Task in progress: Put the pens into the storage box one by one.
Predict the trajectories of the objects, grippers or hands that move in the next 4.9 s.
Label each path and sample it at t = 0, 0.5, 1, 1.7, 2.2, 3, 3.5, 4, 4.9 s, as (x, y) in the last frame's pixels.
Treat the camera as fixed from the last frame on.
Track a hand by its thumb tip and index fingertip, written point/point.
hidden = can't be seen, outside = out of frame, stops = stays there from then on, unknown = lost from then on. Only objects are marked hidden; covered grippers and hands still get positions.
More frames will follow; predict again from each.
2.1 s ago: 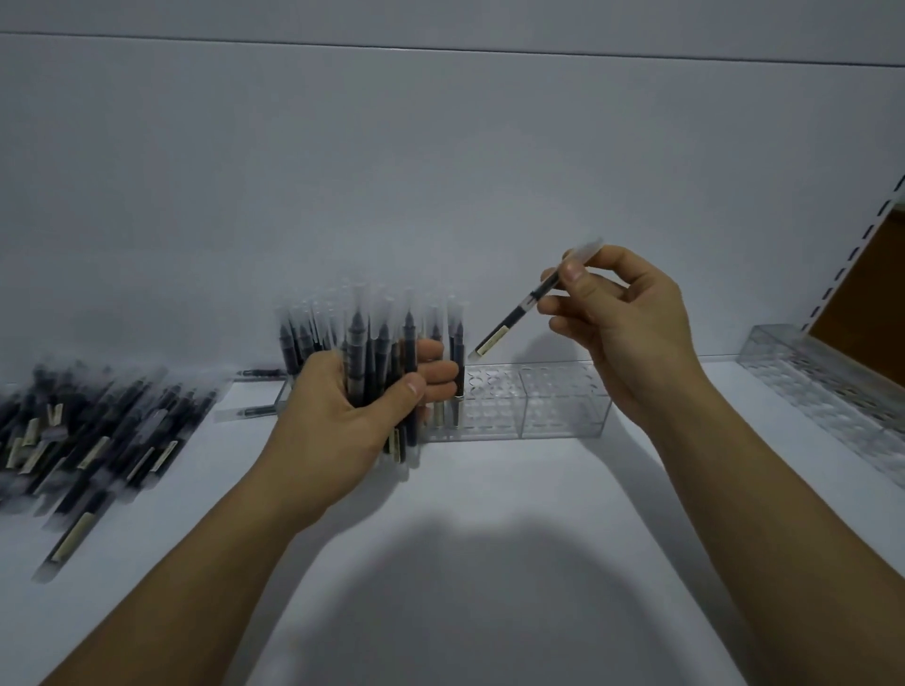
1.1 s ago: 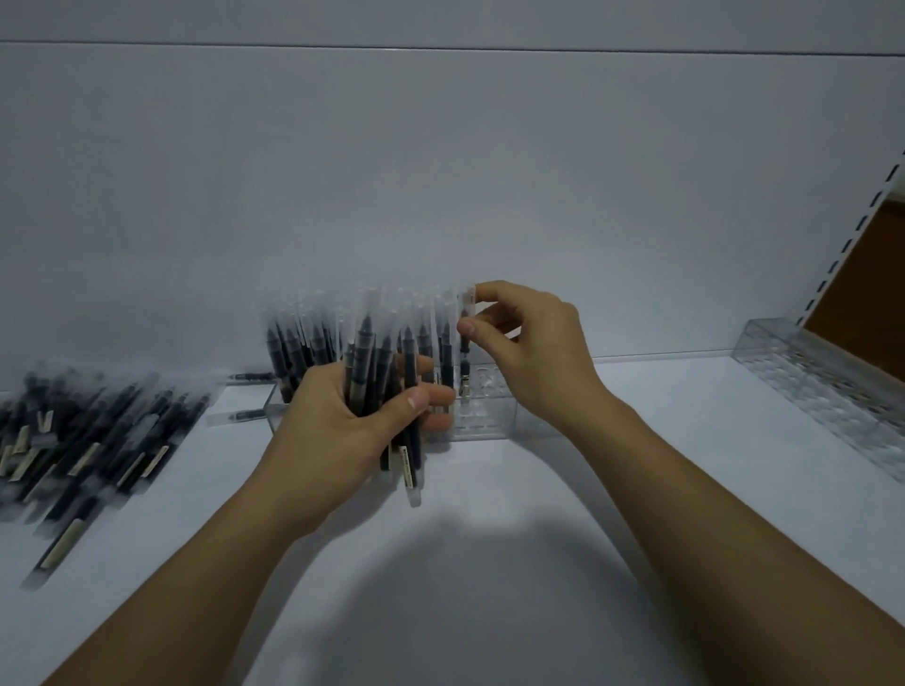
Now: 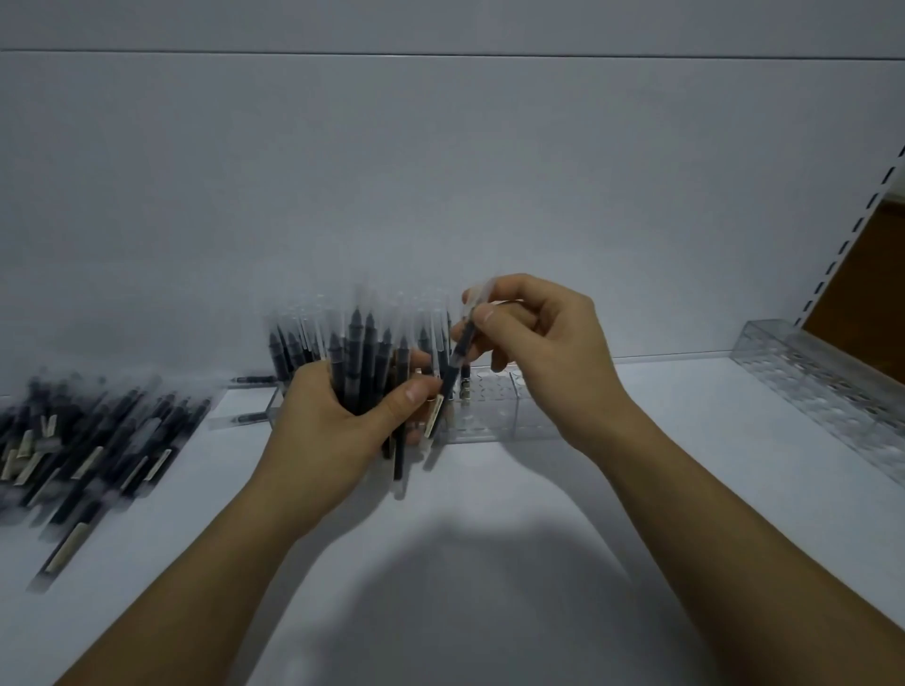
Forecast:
bunch of black pens: (371, 375) (438, 425) (440, 427) (357, 366) (373, 370) (410, 380) (391, 369) (389, 374) (374, 385)
black pen with clear cap: (455, 365) (499, 316) (468, 348) (458, 365) (458, 365) hidden hidden hidden hidden
black pen with clear cap: hidden hidden hidden (422, 386) (477, 331) (481, 340) (471, 351) (465, 367) (466, 365)
left hand: (421, 381)/(430, 364) (381, 455)/(434, 399) (391, 447)/(446, 396) (422, 383)/(420, 365) (405, 373)/(416, 373) (411, 397)/(419, 401) (407, 387)/(423, 383) (409, 388)/(424, 384) (416, 378)/(444, 364)
right hand: (483, 313)/(472, 313) (527, 280)/(522, 260) (477, 326)/(476, 299) (452, 324)/(450, 319) (506, 280)/(504, 278) (492, 303)/(489, 263) (489, 317)/(468, 290) (468, 320)/(452, 289) (451, 321)/(442, 327)

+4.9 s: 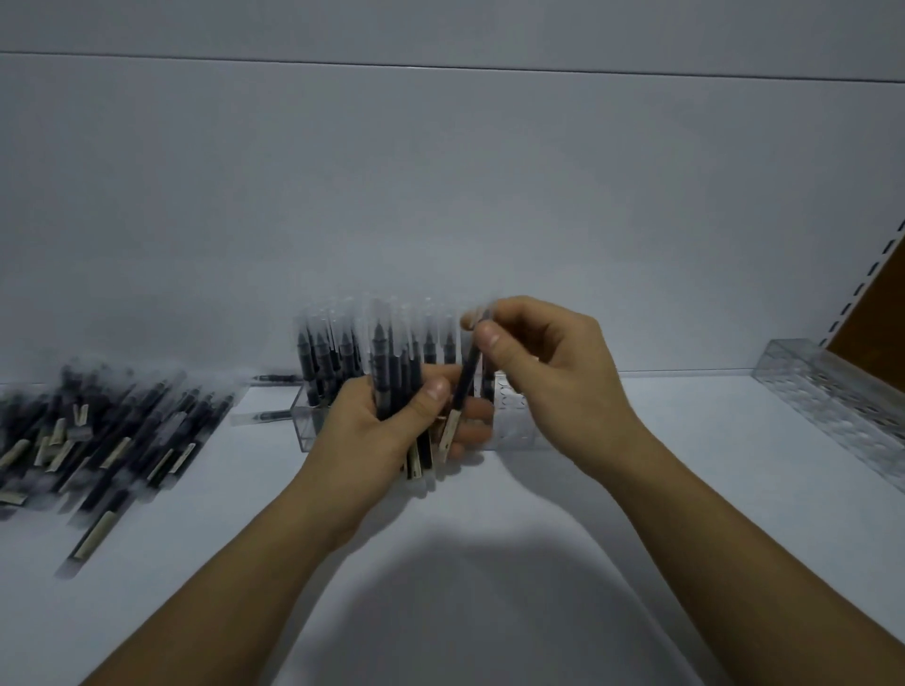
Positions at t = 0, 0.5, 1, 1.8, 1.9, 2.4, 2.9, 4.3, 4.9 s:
bunch of black pens: (400, 389) (461, 457) (460, 454) (470, 464) (467, 464) (424, 397) (406, 390) (482, 480) (480, 471)
black pen with clear cap: (465, 382) (570, 302) (539, 324) (506, 362) (507, 363) hidden hidden (508, 348) hidden
black pen with clear cap: hidden hidden hidden hidden hidden hidden (481, 364) (525, 338) (508, 362)
left hand: (442, 384)/(470, 371) (418, 457)/(476, 410) (415, 452)/(477, 409) (416, 461)/(483, 417) (412, 464)/(483, 415) (464, 398)/(489, 407) (454, 389)/(483, 373) (428, 468)/(494, 418) (430, 461)/(491, 416)
right hand: (479, 329)/(470, 334) (599, 271)/(592, 256) (552, 296)/(552, 281) (504, 333)/(503, 320) (503, 335)/(504, 320) (476, 364)/(458, 340) (504, 324)/(501, 313) (540, 311)/(541, 257) (517, 337)/(510, 303)

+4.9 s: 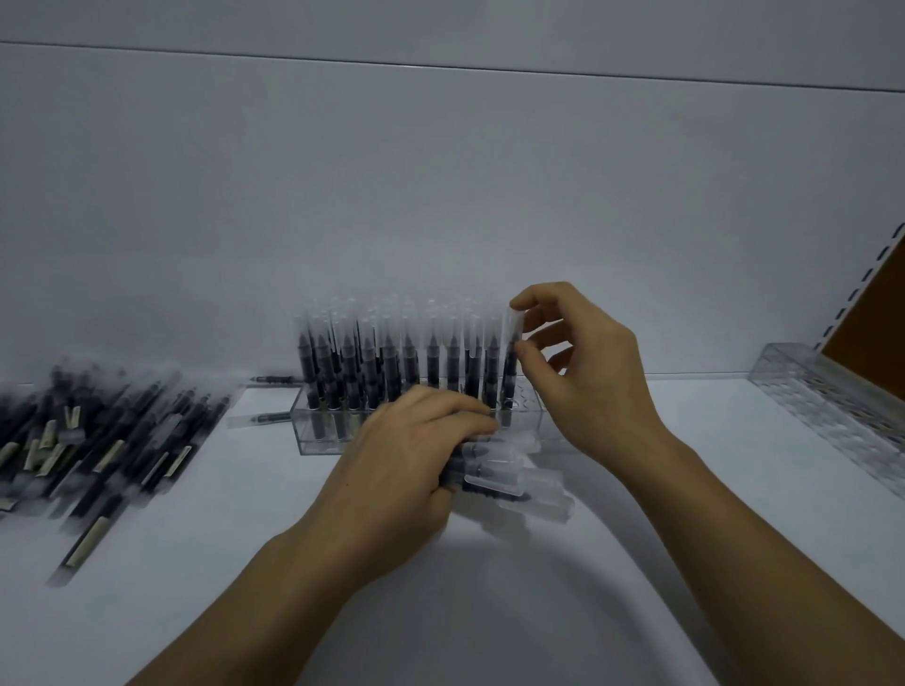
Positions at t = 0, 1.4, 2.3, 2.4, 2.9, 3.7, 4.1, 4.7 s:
bunch of black pens: (484, 475) (413, 403) (475, 455) (474, 457) (484, 467) (439, 423) (420, 407) (488, 457)
black pen with clear cap: hidden (534, 368) (572, 340) (562, 347) (520, 368) hidden hidden (500, 378)
black pen with clear cap: hidden hidden hidden hidden hidden (465, 423) (502, 372) (591, 320)
left hand: (434, 465)/(494, 420) (464, 413)/(498, 414) (440, 458)/(509, 431) (434, 461)/(495, 413) (438, 465)/(494, 411) (484, 434)/(516, 425) (470, 410)/(507, 398) (445, 448)/(496, 402)
right hand: (521, 340)/(514, 306) (532, 302)/(525, 279) (559, 286)/(628, 269) (545, 295)/(616, 273) (506, 331)/(534, 306) (474, 362)/(460, 355) (528, 323)/(516, 316) (620, 277)/(608, 254)

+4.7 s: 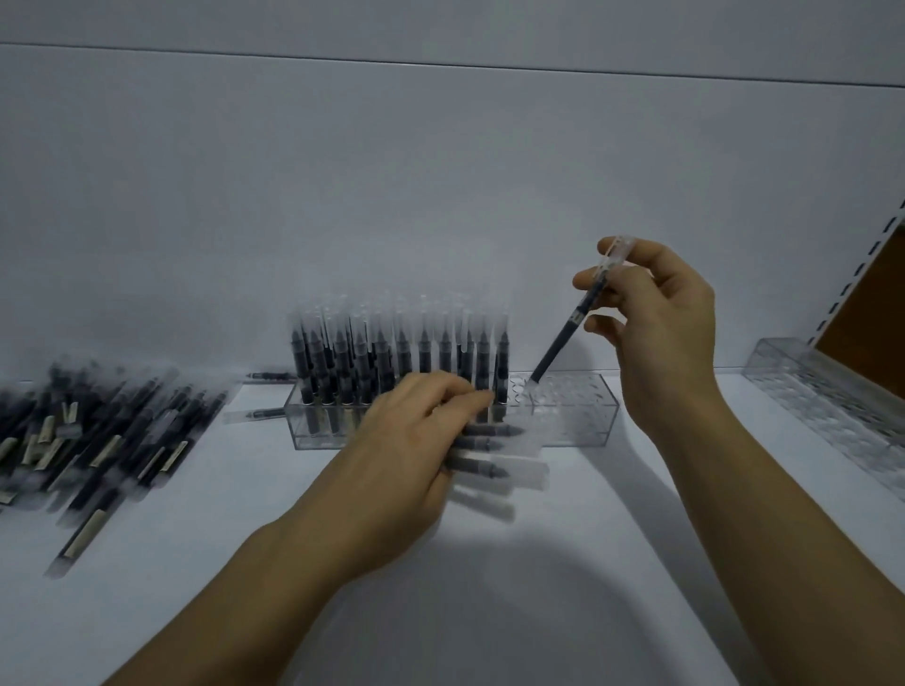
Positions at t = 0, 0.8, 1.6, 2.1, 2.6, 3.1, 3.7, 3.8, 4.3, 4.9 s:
bunch of black pens: (478, 450) (474, 460) (456, 436) (458, 423) (469, 455) (484, 466) (475, 452) (474, 452) (469, 443) (441, 388)
black pen with clear cap: (578, 314) (507, 343) (476, 354) (476, 354) (476, 354) (476, 354) (476, 354) (476, 354) hidden hidden
black pen with clear cap: hidden hidden hidden (491, 364) (561, 294) (581, 284) (517, 330) (507, 329) (487, 349) (480, 352)
clear plastic storage box: (452, 412) (428, 416) (430, 416) (425, 416) (420, 416) (423, 417) (409, 415) stops
left hand: (436, 441)/(487, 396) (435, 458)/(488, 397) (423, 443)/(480, 381) (439, 424)/(475, 366) (431, 446)/(480, 390) (442, 458)/(484, 391) (431, 454)/(465, 396) (434, 451)/(466, 394) (437, 443)/(469, 395) (450, 403)/(484, 406)
right hand: (609, 272)/(597, 249) (524, 314)/(515, 287) (525, 369)/(502, 351) (523, 350)/(507, 336) (627, 254)/(613, 258) (614, 255)/(614, 238) (505, 300)/(546, 269) (488, 301)/(527, 265) (468, 324)/(504, 281) (519, 293)/(515, 295)

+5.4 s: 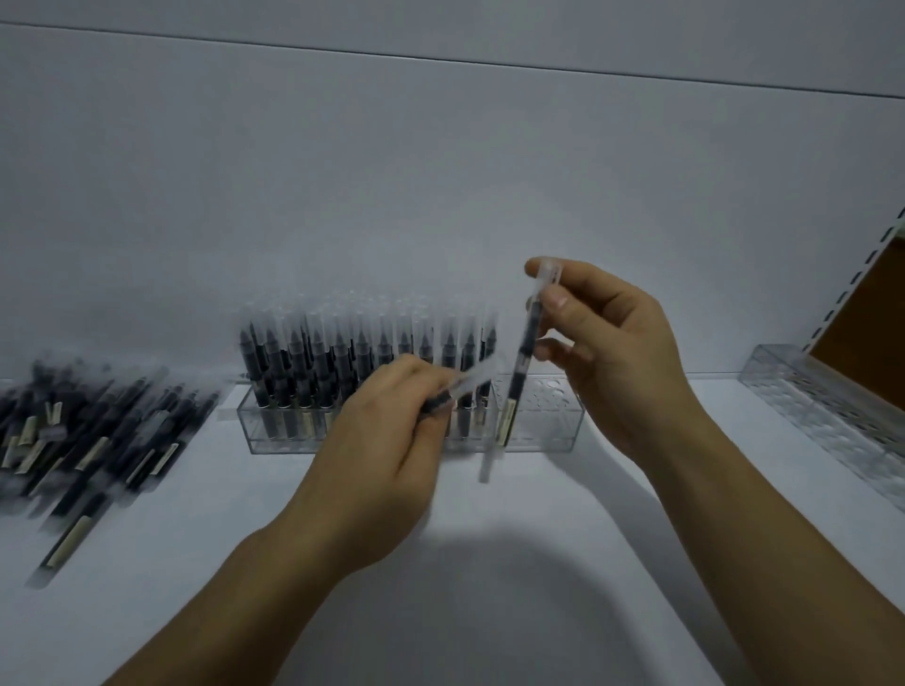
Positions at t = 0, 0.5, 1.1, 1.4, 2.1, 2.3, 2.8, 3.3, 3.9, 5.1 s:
black pen with clear cap: (523, 361) (534, 336) (489, 357) (486, 362) hidden hidden hidden hidden hidden hidden
black pen with clear cap: (441, 399) (452, 427) (461, 444) (462, 445) (461, 408) (492, 377) (578, 288) (540, 315) (506, 343) hidden
left hand: (445, 402)/(474, 396) (445, 427)/(474, 392) (453, 440)/(476, 382) (448, 440)/(475, 385) (470, 430)/(462, 437) (483, 461)/(473, 418) (464, 451)/(475, 390) (462, 454)/(473, 393) (475, 465)/(475, 391) (179, 480)/(205, 412)
right hand: (537, 298)/(527, 275) (554, 290)/(574, 287) (472, 321)/(502, 294) (490, 326)/(493, 307) (476, 380)/(462, 373) (534, 299)/(512, 309) (611, 274)/(604, 228) (556, 301)/(559, 253) (523, 328)/(503, 285) (473, 354)/(454, 322)

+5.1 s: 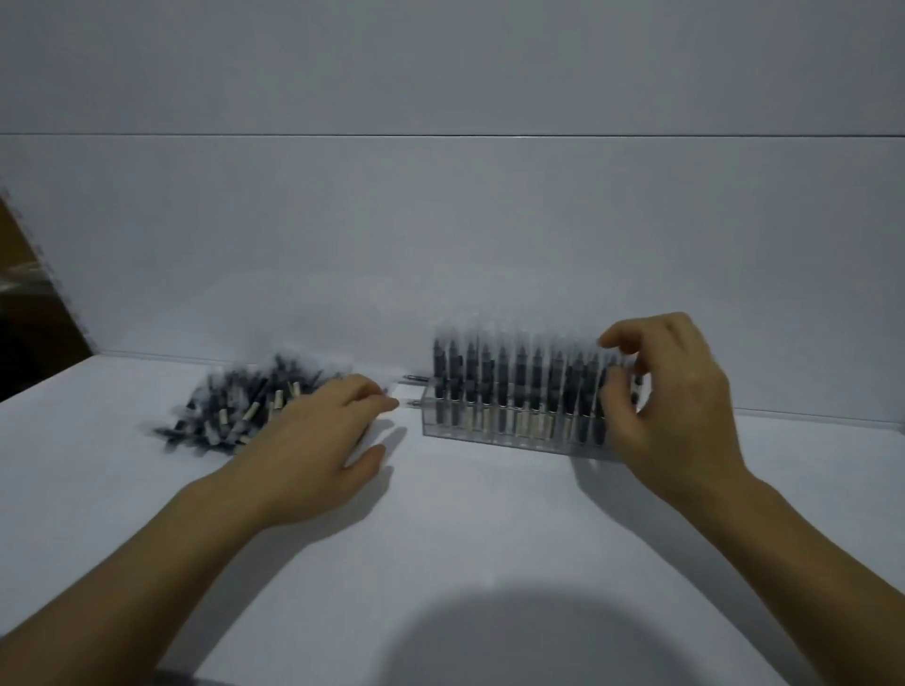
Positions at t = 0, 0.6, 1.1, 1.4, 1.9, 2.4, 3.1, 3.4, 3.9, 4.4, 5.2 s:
pair of black pens: (412, 392) (383, 350) (361, 317) (349, 298) (253, 331) hidden hidden hidden hidden hidden hidden
handful of black pens: (191, 429) (191, 429) (191, 429) (191, 429) (191, 429) (199, 428) (221, 410) (195, 404) (190, 373) (416, 331) (638, 389)
left hand: (389, 443)/(400, 398) (281, 424)/(280, 391) (254, 416)/(276, 407) (252, 409)/(268, 385) (266, 345)/(247, 358) (184, 402)/(168, 434) (241, 381)/(226, 400) (221, 406)/(195, 411) (221, 385)/(200, 392) (455, 344)/(446, 354) (652, 420)/(659, 378)
right hand: (617, 372)/(604, 344) (401, 391)/(403, 385) (419, 379)/(419, 389) (374, 321)/(366, 316) (333, 370)/(346, 359) (357, 416)/(355, 403) (362, 411)/(355, 401) (362, 410)/(357, 399) (366, 411)/(361, 396) (486, 295)/(477, 272) (637, 337)/(639, 288)

